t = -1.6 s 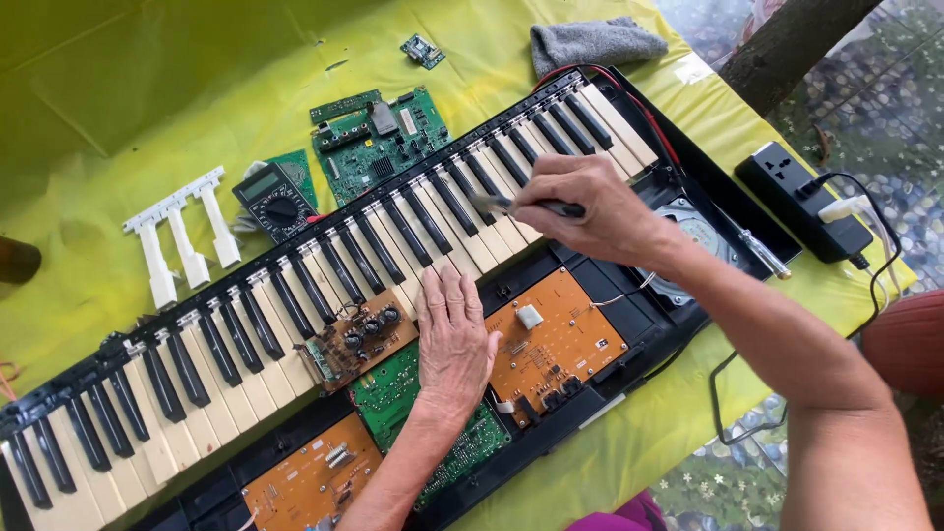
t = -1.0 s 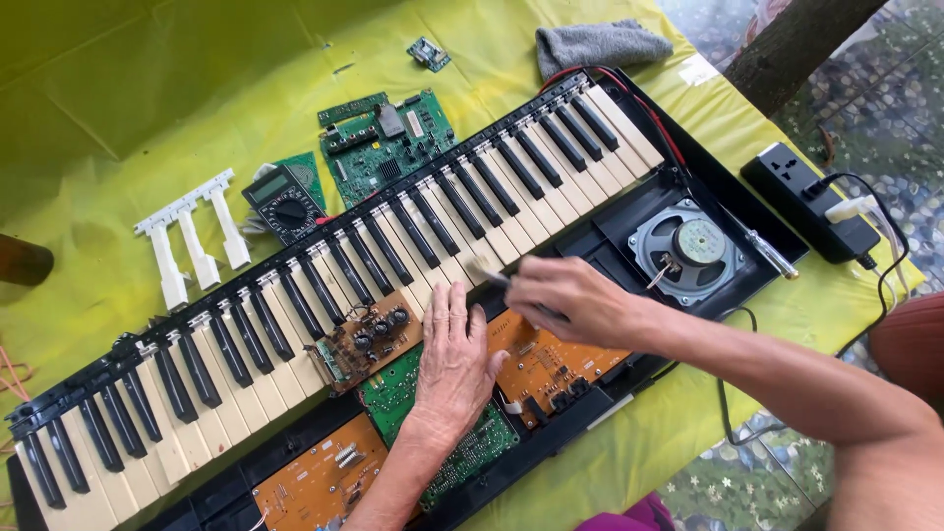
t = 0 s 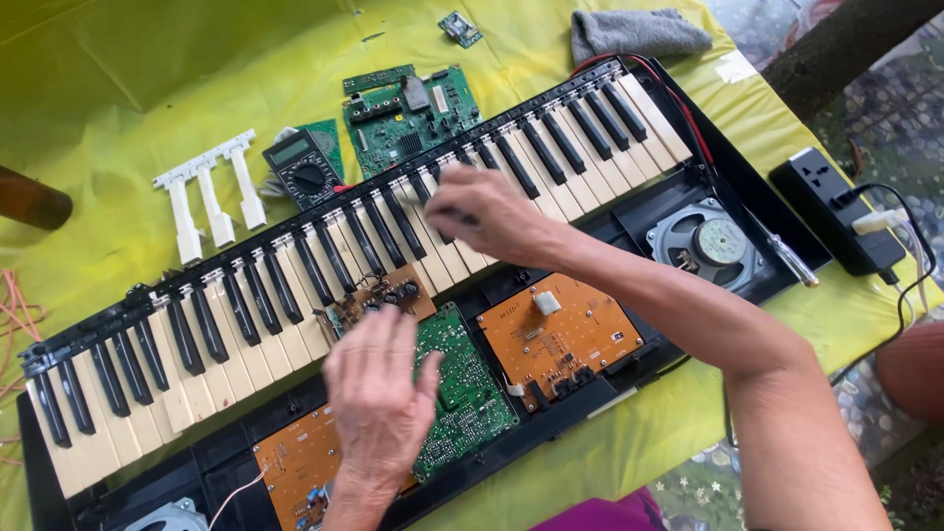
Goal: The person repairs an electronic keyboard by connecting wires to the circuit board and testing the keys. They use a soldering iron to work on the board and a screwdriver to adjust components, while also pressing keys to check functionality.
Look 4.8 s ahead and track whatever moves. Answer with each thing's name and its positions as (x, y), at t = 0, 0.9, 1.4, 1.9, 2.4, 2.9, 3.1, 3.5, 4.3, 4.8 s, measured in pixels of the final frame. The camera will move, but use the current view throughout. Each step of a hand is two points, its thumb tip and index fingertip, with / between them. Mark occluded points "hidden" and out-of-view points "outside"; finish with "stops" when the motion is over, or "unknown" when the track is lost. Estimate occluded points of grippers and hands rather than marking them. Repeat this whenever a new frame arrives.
small black-handled paintbrush: (454, 215) (370, 194) (323, 173) (291, 253) (230, 256) (231, 305) (204, 240) (153, 275) (126, 271) (101, 312)
left hand: (441, 349)/(403, 317) (385, 343)/(317, 304) (384, 343)/(299, 307) (385, 340)/(318, 312) (380, 342)/(324, 314) (375, 343)/(318, 316) stops
right hand: (434, 225)/(434, 223) (348, 183)/(359, 199) (305, 188)/(308, 197) (275, 246)/(273, 244) (227, 261)/(220, 254) (212, 297)/(204, 297) (199, 251)/(193, 249) (168, 298)/(168, 301) (126, 290)/(125, 290) (105, 311)/(107, 314)

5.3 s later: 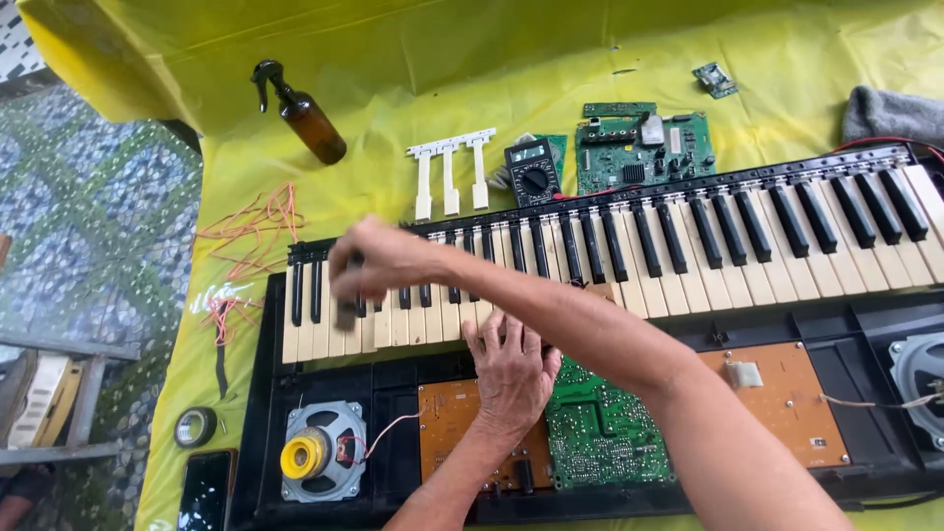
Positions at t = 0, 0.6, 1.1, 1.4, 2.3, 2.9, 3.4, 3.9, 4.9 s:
small black-handled paintbrush: (350, 291) (345, 313) (325, 269) (332, 220) (301, 250) (287, 307) (288, 321) (317, 235) (454, 199)
left hand: (554, 342)/(528, 312) (543, 347)/(536, 329) (545, 347)/(541, 328) (547, 347)/(545, 331) (552, 351)/(552, 316) (548, 348)/(539, 312) (554, 343)/(539, 303) (557, 347)/(539, 305) (570, 340)/(531, 296)
right hand: (345, 290)/(343, 281) (330, 308)/(326, 301) (318, 278)/(314, 276) (328, 231)/(327, 232) (299, 266)/(302, 264) (280, 300)/(278, 294) (276, 326)/(277, 320) (308, 230)/(308, 229) (449, 180)/(445, 192)

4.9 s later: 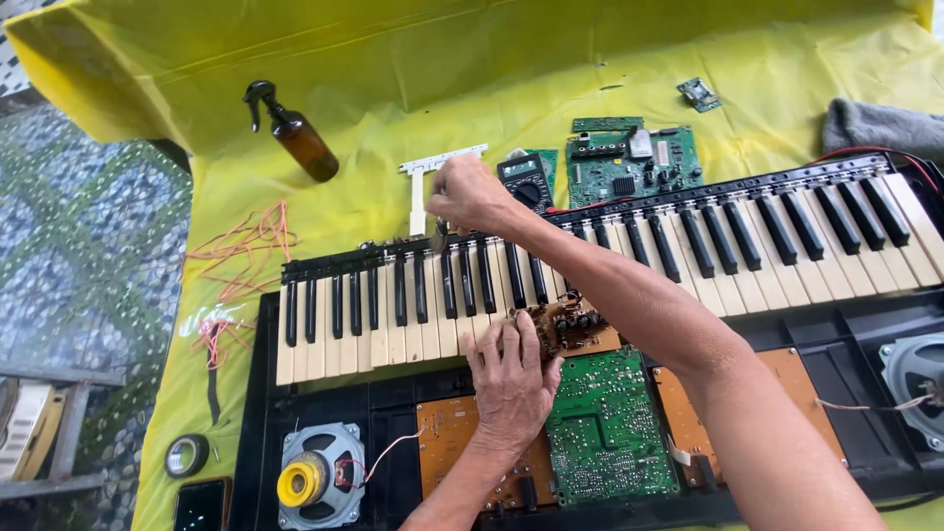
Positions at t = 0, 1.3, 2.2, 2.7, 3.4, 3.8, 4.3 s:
small black-handled paintbrush: (441, 221) (611, 198) (754, 176) (733, 175) (928, 142) outside outside
left hand: (564, 355)/(523, 314) (567, 357)/(526, 312) (576, 356)/(533, 312) (576, 358)/(534, 314) (580, 358)/(535, 312) (583, 357)/(539, 310) (587, 363)/(541, 313)
right hand: (436, 203)/(432, 215) (616, 187)/(613, 195) (774, 158)/(764, 156) (749, 159)/(750, 158) (937, 125)/(943, 125) outside outside

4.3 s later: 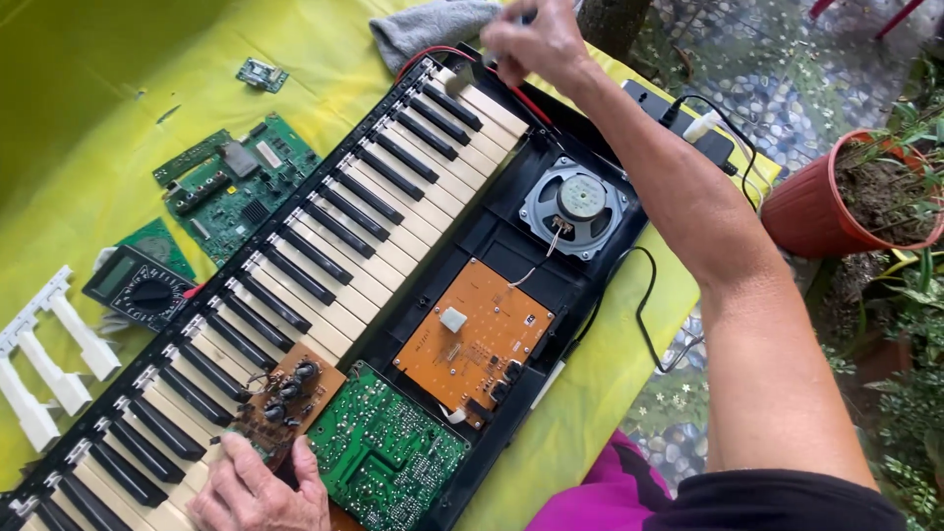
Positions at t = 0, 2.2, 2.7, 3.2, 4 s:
small black-handled paintbrush: (484, 62) (650, 69) (686, 160) hidden hidden
right hand: (488, 36)/(490, 42) (669, 72)/(664, 64) (696, 166)/(680, 158) (641, 207)/(634, 202) (317, 427)/(242, 401)

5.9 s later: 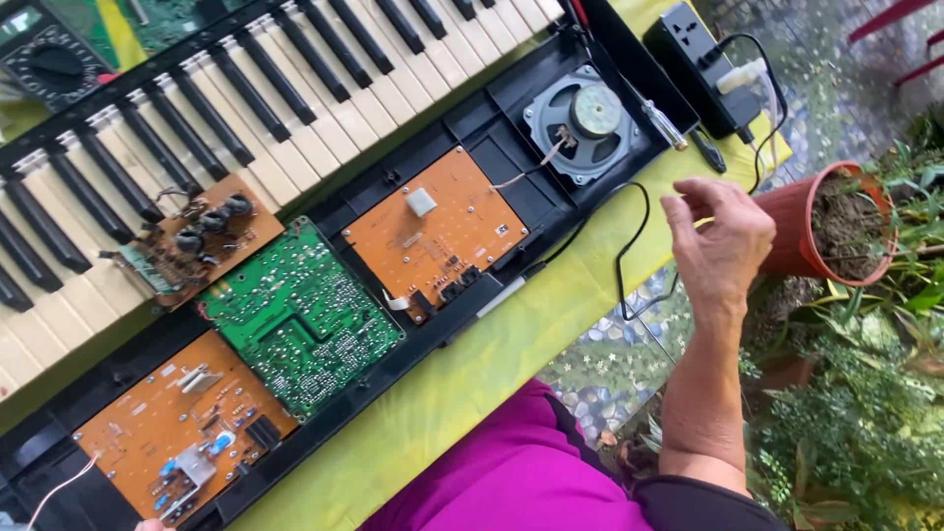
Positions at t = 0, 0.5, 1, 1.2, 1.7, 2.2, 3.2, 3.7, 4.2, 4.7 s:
silver metal screwdriver: (659, 121) (659, 121) (464, 254) (336, 340) outside outside outside outside hidden hidden
right hand: (670, 188)/(681, 181) (664, 135)/(702, 108) unknown

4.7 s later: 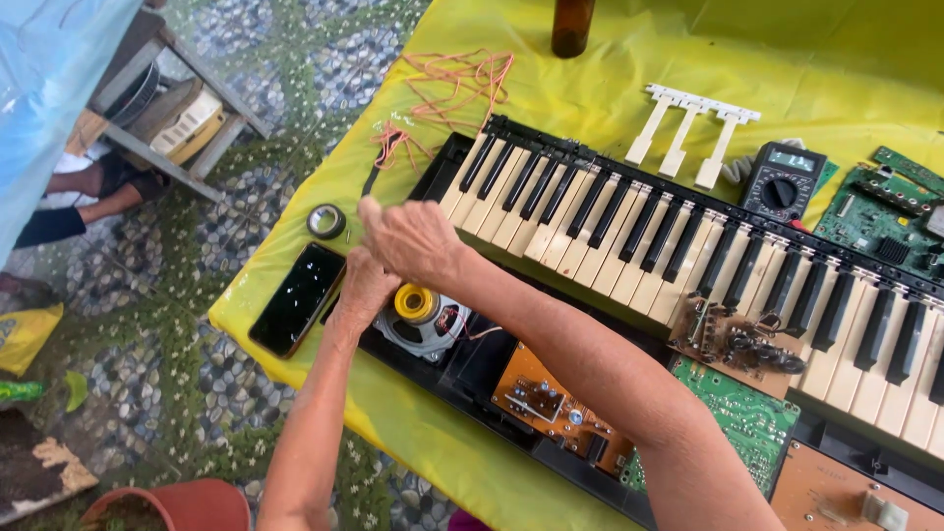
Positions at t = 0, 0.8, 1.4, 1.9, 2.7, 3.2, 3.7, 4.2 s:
silver metal screwdriver: hidden hidden hidden hidden (616, 224) (622, 243) (627, 261) (547, 300)
left hand: (400, 261)/(396, 265) (398, 249)/(398, 256) (404, 249)/(411, 251) (405, 264)/(398, 268) (520, 301)/(526, 296) (486, 285)/(495, 272) (395, 269)/(397, 262) (439, 338)/(410, 270)
right hand: (381, 234)/(380, 229) (389, 229)/(387, 229) (396, 251)/(380, 234) (389, 246)/(390, 234) (623, 214)/(628, 200) (632, 244)/(634, 225) (639, 248)/(643, 237) (548, 281)/(554, 273)

